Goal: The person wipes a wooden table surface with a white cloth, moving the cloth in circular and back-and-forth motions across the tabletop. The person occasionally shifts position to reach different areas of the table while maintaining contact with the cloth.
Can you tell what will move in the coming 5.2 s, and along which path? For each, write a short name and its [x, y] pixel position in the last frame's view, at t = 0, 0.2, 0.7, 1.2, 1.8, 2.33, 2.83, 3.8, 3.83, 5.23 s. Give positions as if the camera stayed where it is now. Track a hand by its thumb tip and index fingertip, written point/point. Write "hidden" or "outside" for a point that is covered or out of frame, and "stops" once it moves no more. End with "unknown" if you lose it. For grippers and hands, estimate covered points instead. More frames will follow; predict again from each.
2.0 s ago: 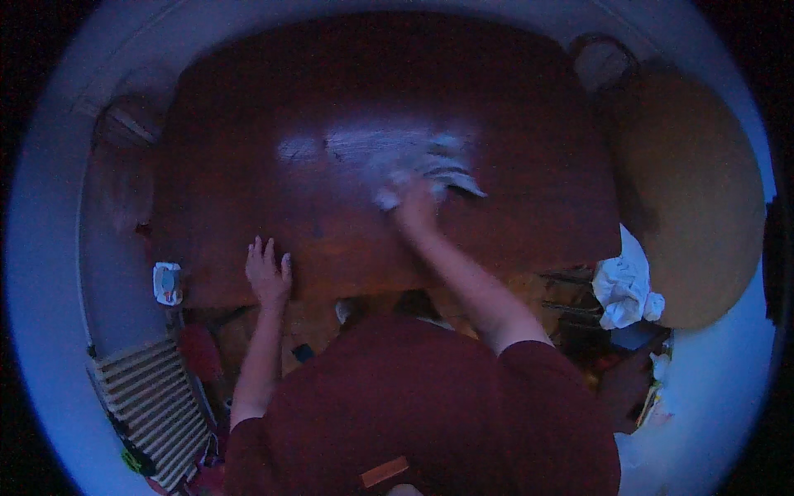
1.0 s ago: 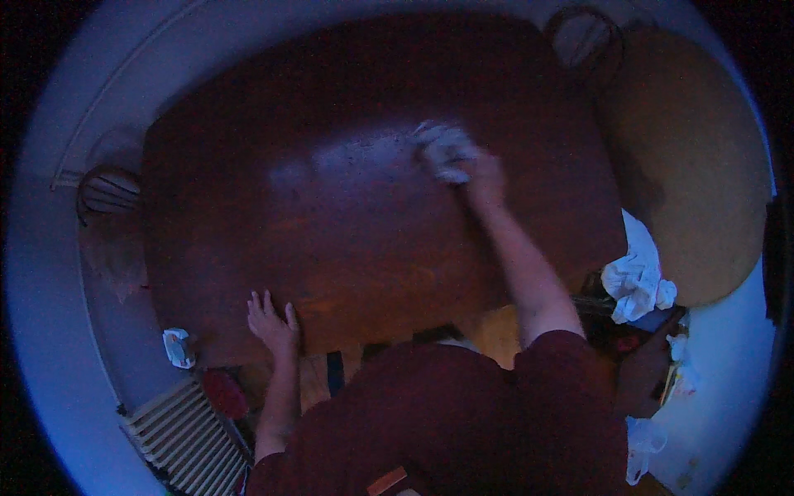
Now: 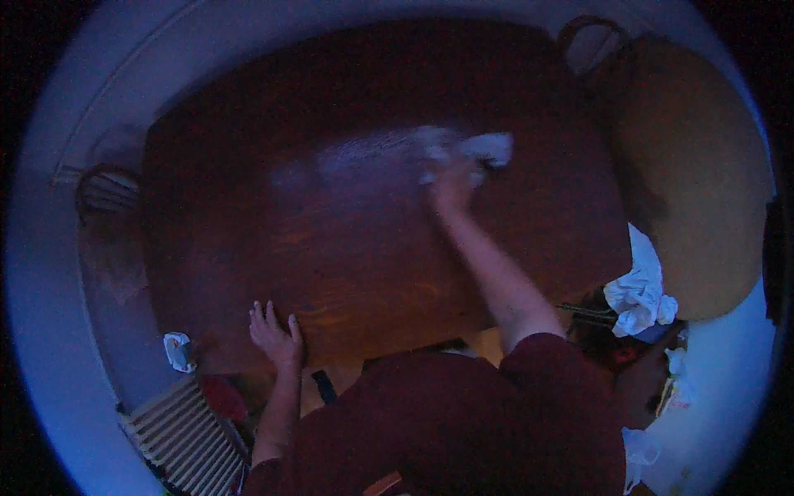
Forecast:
white wiping cloth: [462, 156] [323, 203] [436, 187] [518, 189] [458, 222] [327, 297] [447, 299] [352, 312] [362, 309] [308, 332]
right hand: [433, 166]/[442, 156] [329, 226]/[329, 204] [408, 210]/[416, 195] [513, 220]/[510, 209] [472, 246]/[471, 234] [327, 331]/[327, 314] [415, 308]/[431, 293] [346, 335]/[351, 321] [358, 331]/[362, 318] [320, 341]/[309, 331]

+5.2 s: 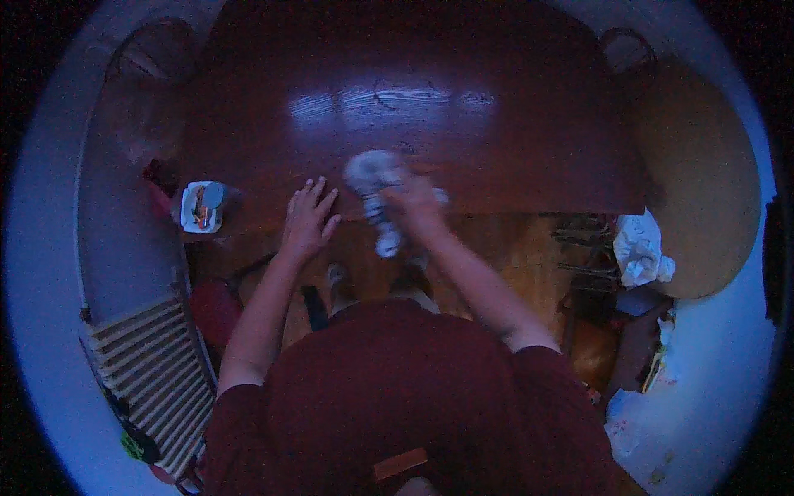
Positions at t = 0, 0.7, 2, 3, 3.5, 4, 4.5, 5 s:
white wiping cloth: [383, 195] [354, 197] [322, 170] [424, 172] [266, 144] [261, 148] [326, 143] [258, 149]
left hand: [335, 218]/[331, 191] [295, 301]/[293, 292] [298, 345]/[296, 344] [269, 320]/[267, 320] [280, 333]/[277, 329] [300, 344]/[302, 347] [312, 339]/[313, 337] [298, 343]/[297, 340]
right hand: [392, 208]/[386, 192] [373, 211]/[359, 195] [323, 175]/[309, 165] [432, 194]/[422, 173] [270, 153]/[258, 148] [261, 152]/[249, 151] [339, 151]/[321, 150] [274, 150]/[263, 149]

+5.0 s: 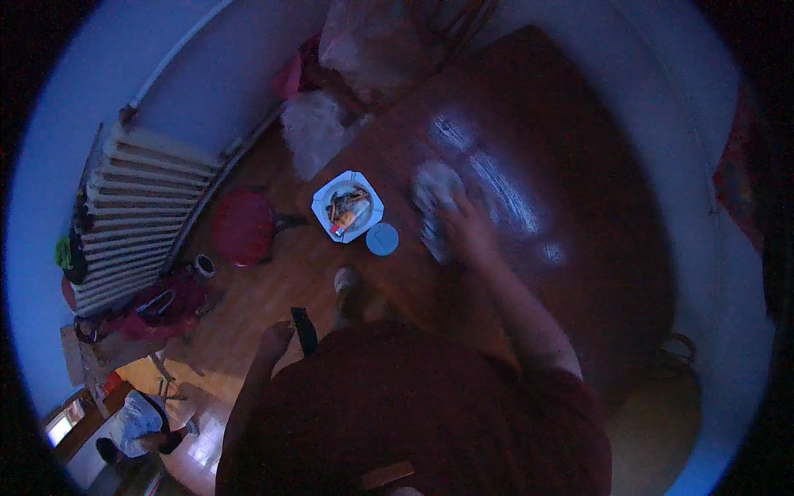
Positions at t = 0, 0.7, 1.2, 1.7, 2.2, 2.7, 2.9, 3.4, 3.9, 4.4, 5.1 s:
white wiping cloth: [439, 203] [456, 191] [458, 139] [533, 256] [501, 191] [498, 174] [509, 205] [521, 193] [588, 315] [550, 300] [513, 281]
left hand: [291, 332]/[291, 326] [301, 299]/[310, 303] [302, 324]/[300, 320] [304, 328]/[303, 325] [294, 319]/[299, 315] [286, 310]/[286, 306] [298, 289]/[299, 287] [306, 224]/[308, 222] [294, 243]/[296, 240] [286, 311]/[287, 309] [315, 338]/[316, 335]
right hand: [449, 222]/[443, 209] [457, 211]/[452, 192] [456, 143]/[450, 129] [520, 272]/[532, 252] [501, 209]/[502, 191] [482, 181]/[489, 167] [511, 225]/[512, 212] [508, 206]/[509, 197] [580, 318]/[590, 315] [551, 306]/[554, 300] [523, 291]/[524, 284]

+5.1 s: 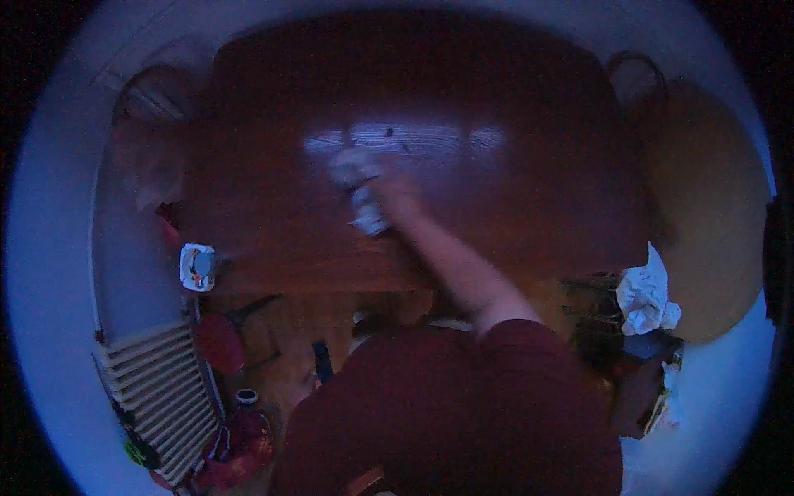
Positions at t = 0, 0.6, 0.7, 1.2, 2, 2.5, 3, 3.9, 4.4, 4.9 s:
white wiping cloth: [360, 188] [405, 192] [469, 185] [433, 164] [499, 167] [598, 231] [630, 251] [587, 258] [624, 251] [621, 185]
left hand: [313, 375]/[315, 373] [307, 329]/[308, 325] [305, 319]/[306, 314] [367, 253]/[365, 240] [433, 239]/[433, 213] [547, 250]/[551, 231] [554, 262]/[558, 241] [554, 254]/[557, 234] [596, 233]/[598, 214] [598, 237]/[597, 216]
right hand: [375, 186]/[376, 181] [420, 201]/[416, 193] [482, 174]/[480, 171] [431, 186]/[429, 178] [507, 176]/[500, 172] [596, 228]/[592, 230] [628, 264]/[631, 254] [587, 269]/[584, 262] [622, 268]/[624, 258] [622, 196]/[621, 185]

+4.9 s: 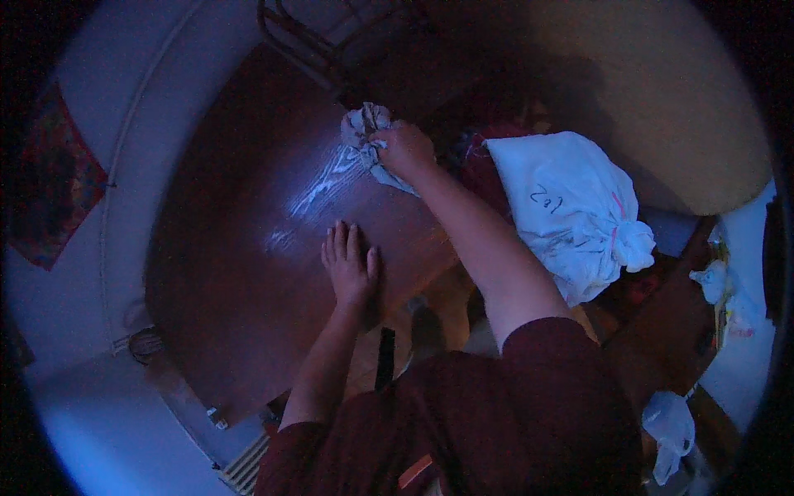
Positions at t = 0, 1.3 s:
right hand: [386, 150]/[376, 137] [375, 135]/[362, 121]

